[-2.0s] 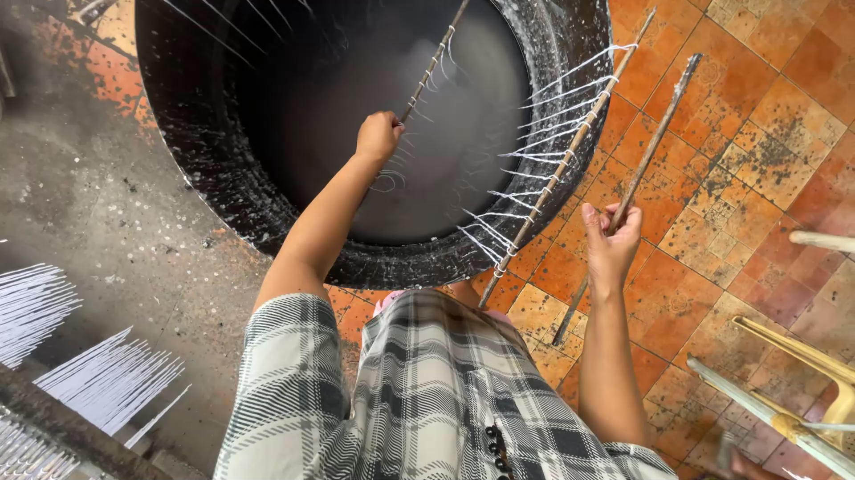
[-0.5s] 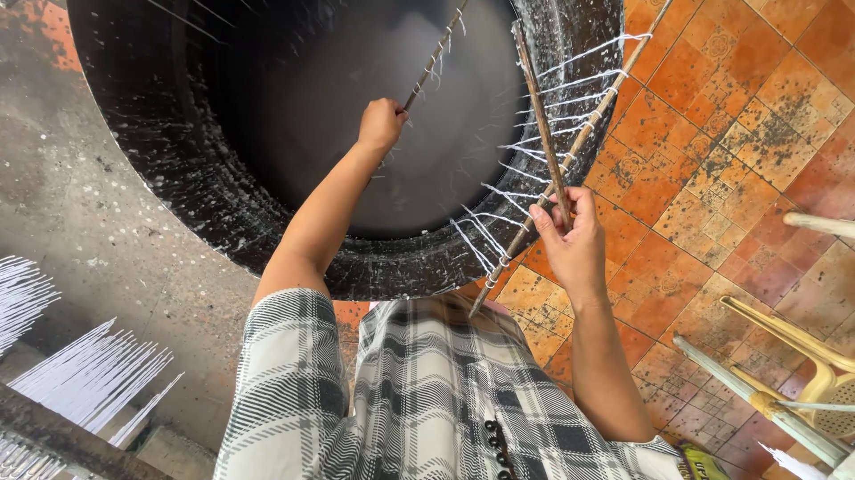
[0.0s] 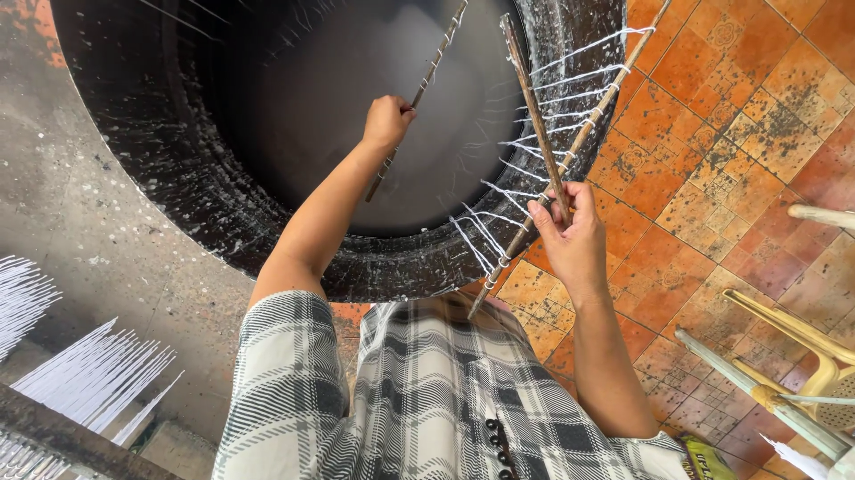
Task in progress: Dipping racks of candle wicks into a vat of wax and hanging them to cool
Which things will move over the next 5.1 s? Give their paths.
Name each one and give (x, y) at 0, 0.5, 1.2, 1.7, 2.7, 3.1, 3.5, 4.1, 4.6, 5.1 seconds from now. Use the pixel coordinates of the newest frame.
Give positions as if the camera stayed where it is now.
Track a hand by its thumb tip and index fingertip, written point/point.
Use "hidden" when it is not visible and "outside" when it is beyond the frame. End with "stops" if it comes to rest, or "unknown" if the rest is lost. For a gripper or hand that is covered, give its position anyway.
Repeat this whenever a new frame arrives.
wooden rod with hanging white wicks: (415, 101) (399, 92) (401, 89) (398, 89) (398, 92) (405, 83) (393, 100) (411, 154) (434, 167) (440, 167)
bare wooden stick: (557, 184) (552, 184) (554, 186) (552, 182) (569, 176) (615, 151) (557, 67) (523, 131) (547, 118) (555, 108)
left hand: (414, 115)/(409, 111) (396, 110)/(392, 106) (399, 108)/(395, 106) (395, 104)/(392, 106) (394, 108)/(391, 107) (384, 110)/(378, 108) (330, 96)/(343, 103) (342, 143)/(365, 149) (402, 176)/(388, 177) (402, 192)/(405, 187)
right hand: (531, 203)/(552, 197) (528, 204)/(549, 197) (531, 202)/(550, 197) (528, 201)/(546, 195) (549, 199)/(564, 191) (611, 161)/(609, 105) (515, 86)/(510, 77) (473, 168)/(485, 148) (501, 163)/(513, 141) (511, 156)/(524, 133)

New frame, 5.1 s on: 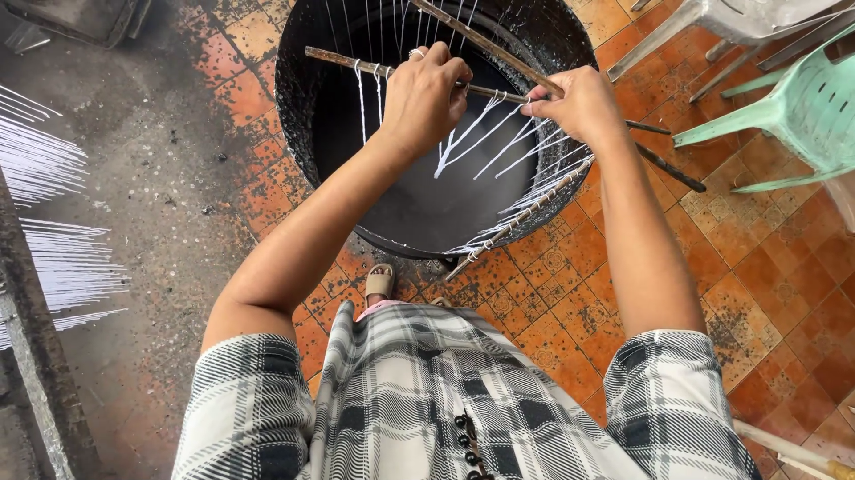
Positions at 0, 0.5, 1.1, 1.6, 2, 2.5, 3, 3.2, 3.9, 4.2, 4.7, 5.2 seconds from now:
wooden rod with hanging white wicks: (484, 92) (485, 98) (475, 97) (475, 92) (477, 96) (478, 95) (468, 91) (469, 93) (482, 80) (475, 78) (470, 64) (458, 51)
bare wooden stick: (553, 88) (551, 92) (541, 88) (545, 79) (545, 85) (546, 82) (550, 78) (549, 78) (593, 68) (612, 64) (634, 86) (643, 232)
left hand: (461, 88)/(465, 81) (453, 96)/(461, 85) (450, 81)/(455, 70) (406, 85)/(410, 77) (422, 95)/(426, 84) (413, 91)/(420, 84) (351, 51)/(338, 26) (359, 85)/(357, 83) (341, 85)/(344, 82) (334, 86)/(338, 85) (330, 77)/(330, 78) (315, 79)/(318, 80)
right hand: (522, 112)/(532, 102) (521, 116)/(530, 108) (514, 114)/(521, 105) (519, 110)/(528, 101) (517, 112)/(526, 102) (518, 110)/(528, 101) (521, 108)/(530, 100) (522, 107)/(527, 98) (555, 84)/(558, 71) (586, 72)/(591, 57) (631, 97)/(628, 90) (633, 219)/(628, 183)

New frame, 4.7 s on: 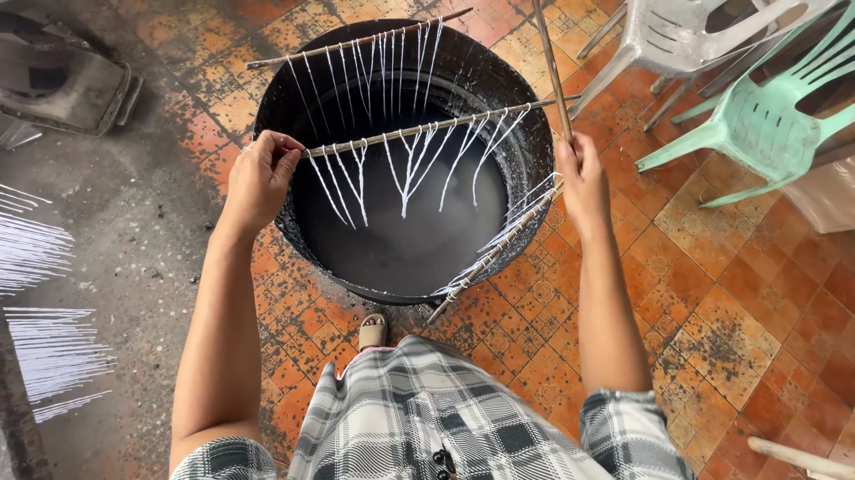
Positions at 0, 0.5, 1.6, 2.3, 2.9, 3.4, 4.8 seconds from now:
wooden rod with hanging white wicks: (421, 129) (410, 120) (417, 30) (419, 66) (419, 54) (429, 62) (435, 61)
bare wooden stick: (568, 133) (599, 260) (559, 244) (576, 213) (535, 238) (571, 220) (550, 206)
left hand: (297, 153)/(297, 153) (284, 156)/(287, 157) (271, 67)/(258, 67) (295, 102)/(285, 103) (294, 90)/(281, 92) (305, 100)/(295, 101) (312, 103)/(302, 104)
right hand: (566, 143)/(564, 137) (587, 249)/(578, 217) (518, 223)/(510, 212) (544, 182)/(536, 151) (503, 213)/(489, 198) (545, 199)/(530, 165) (514, 185)/(501, 153)

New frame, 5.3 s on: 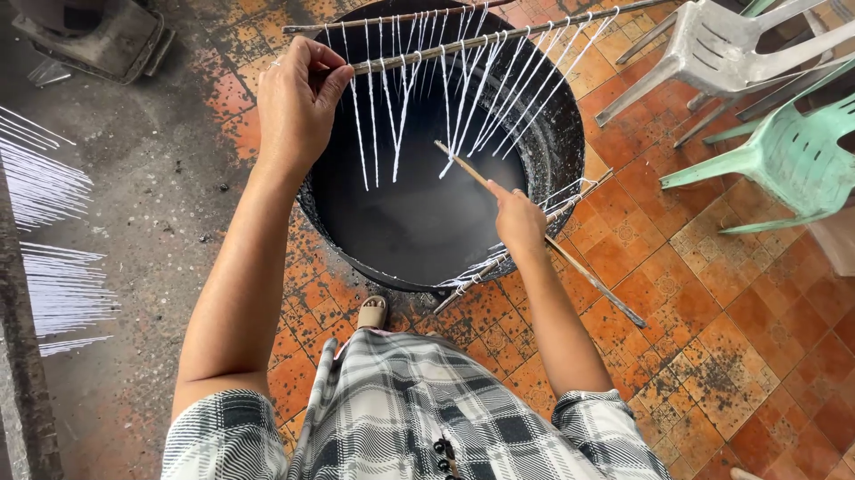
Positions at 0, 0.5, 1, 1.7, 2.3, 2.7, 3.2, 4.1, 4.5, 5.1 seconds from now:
wooden rod with hanging white wicks: (481, 41) (461, 27) (461, 27) (452, 22) (448, 26) (440, 18) (441, 36) (443, 41) (456, 50) (451, 40)
bare wooden stick: (538, 232) (517, 232) (508, 231) (509, 228) (505, 232) (528, 235) (551, 213) (547, 257) (552, 206) (522, 247)
left hand: (349, 68)/(337, 69) (339, 58)/(323, 58) (336, 58)/(323, 59) (326, 55)/(313, 56) (322, 58)/(309, 60) (314, 53)/(301, 58) (319, 69)/(308, 74) (314, 75)/(303, 78) (321, 87)/(310, 92) (315, 78)/(303, 85)
right hand: (501, 199)/(491, 181) (487, 201)/(477, 189) (478, 198)/(470, 191) (474, 201)/(468, 193) (467, 206)/(465, 207) (479, 217)/(477, 215) (517, 188)/(517, 169) (499, 232)/(495, 221) (528, 189)/(529, 169) (480, 223)/(478, 215)

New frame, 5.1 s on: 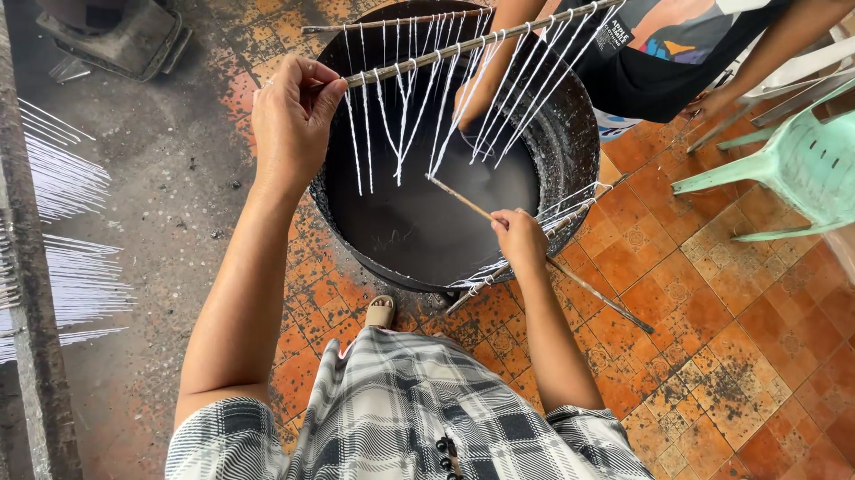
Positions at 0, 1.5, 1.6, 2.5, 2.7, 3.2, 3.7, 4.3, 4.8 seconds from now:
wooden rod with hanging white wicks: (478, 43) (490, 99) (491, 98) (488, 89) (487, 88) (494, 75) (491, 61) (493, 69) (492, 61)
bare wooden stick: (537, 249) (530, 140) (527, 138) (604, 255) (592, 237) (556, 264) (561, 268) (566, 247) (550, 267)
left hand: (343, 79)/(331, 85) (364, 123)/(355, 124) (365, 122)/(354, 125) (356, 119)/(344, 120) (354, 121)/(342, 122) (351, 110)/(342, 116) (350, 99)/(339, 103) (353, 107)/(344, 112) (355, 96)/(345, 100)
right hand: (495, 224)/(493, 217) (522, 114)/(514, 89) (516, 118)/(510, 90) (586, 236)/(580, 208) (574, 207)/(568, 181) (520, 226)/(517, 215) (514, 237)/(511, 229) (538, 222)/(537, 199) (510, 233)/(510, 222)

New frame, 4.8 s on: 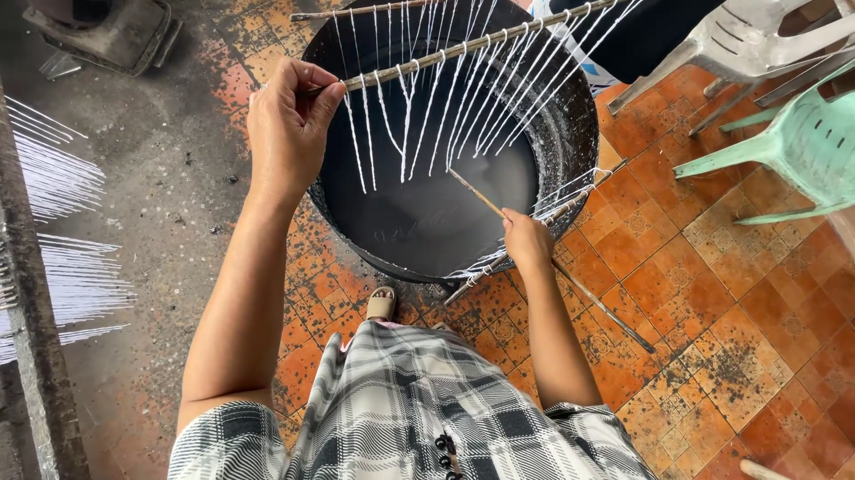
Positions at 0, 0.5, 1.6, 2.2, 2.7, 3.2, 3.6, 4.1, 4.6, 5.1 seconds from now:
wooden rod with hanging white wicks: (481, 44) (494, 49) (499, 44) (498, 24) (500, 24) (502, 36) (500, 36) (488, 32) (482, 35) (480, 35)
bare wooden stick: (548, 256) (586, 257) (558, 226) (526, 249) (571, 261) (559, 211) (546, 248) (552, 265) (532, 241) (529, 260)
left hand: (340, 84)/(330, 89) (354, 86)/(342, 93) (373, 81)/(362, 83) (381, 57)/(365, 61) (378, 58)/(365, 63) (379, 73)/(366, 76) (381, 69)/(368, 72) (380, 62)/(365, 67) (374, 70)/(361, 72) (372, 68)/(359, 70)
right hand: (507, 222)/(507, 211) (551, 214)/(548, 201) (537, 211)/(528, 182) (481, 220)/(478, 209) (534, 242)/(526, 212) (535, 192)/(528, 164) (505, 217)/(500, 201) (494, 238)/(490, 228) (497, 216)/(487, 199) (476, 236)/(470, 229)

